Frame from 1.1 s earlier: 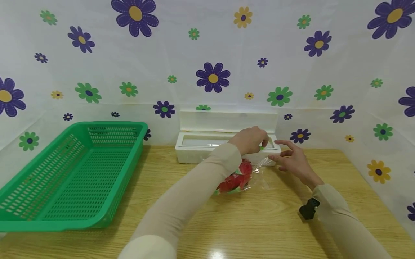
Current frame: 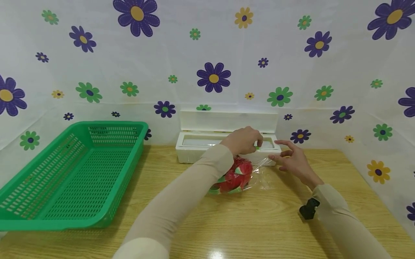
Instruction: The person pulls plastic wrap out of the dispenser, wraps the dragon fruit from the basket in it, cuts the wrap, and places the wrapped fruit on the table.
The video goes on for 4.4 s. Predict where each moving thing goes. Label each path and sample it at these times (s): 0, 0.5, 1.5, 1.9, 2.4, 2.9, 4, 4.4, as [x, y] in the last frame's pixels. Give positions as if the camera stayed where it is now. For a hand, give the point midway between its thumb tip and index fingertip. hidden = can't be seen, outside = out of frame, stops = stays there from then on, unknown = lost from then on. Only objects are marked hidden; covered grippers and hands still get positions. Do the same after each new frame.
small green slide cutter: [256, 147] [252, 148] [248, 148] [246, 148] [243, 148] [239, 147] [236, 147] [234, 148]
left hand: [248, 147] [244, 147] [239, 147] [238, 147] [235, 147] [231, 147] [228, 147] [227, 147]

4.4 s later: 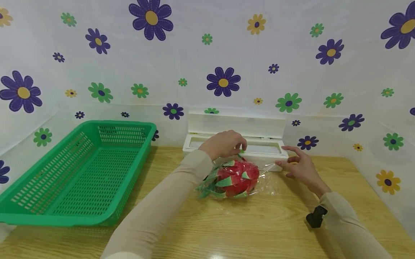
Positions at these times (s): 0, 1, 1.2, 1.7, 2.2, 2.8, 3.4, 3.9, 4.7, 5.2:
small green slide cutter: [241, 152] [237, 151] [236, 151] [234, 150] [227, 150] [225, 150] [223, 150] [221, 150] [217, 150] [215, 149]
left hand: [234, 150] [229, 150] [228, 150] [227, 150] [221, 151] [219, 150] [218, 150] [216, 150] [213, 150] [211, 150]

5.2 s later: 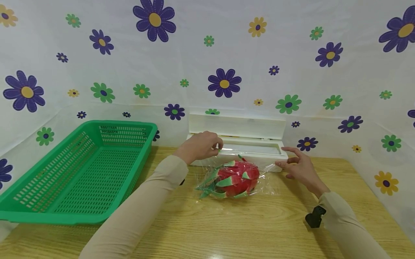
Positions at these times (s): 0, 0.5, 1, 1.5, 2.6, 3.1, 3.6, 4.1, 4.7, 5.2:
left hand: [212, 150] [211, 150] [210, 150] [209, 150] [208, 151] [206, 151] stops

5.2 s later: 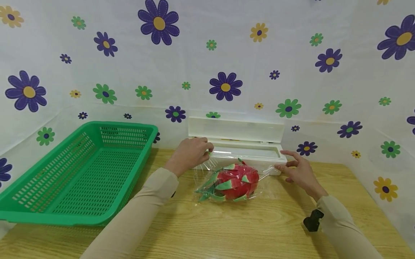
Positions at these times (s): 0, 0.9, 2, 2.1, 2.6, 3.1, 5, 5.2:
left hand: [203, 153] [203, 153] [195, 152] [195, 151] [194, 152] [192, 151] [195, 154] [198, 156]

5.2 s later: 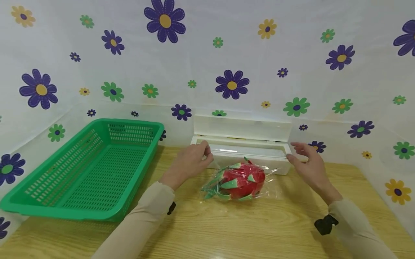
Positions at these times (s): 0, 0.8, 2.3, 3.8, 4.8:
clear plastic wrap sheet: [241, 180] [229, 179] [225, 182] [237, 180] hidden
left hand: [204, 154] [218, 158] [213, 197] [210, 179] unknown
right hand: [271, 150] [221, 175] [220, 173] [239, 157] unknown

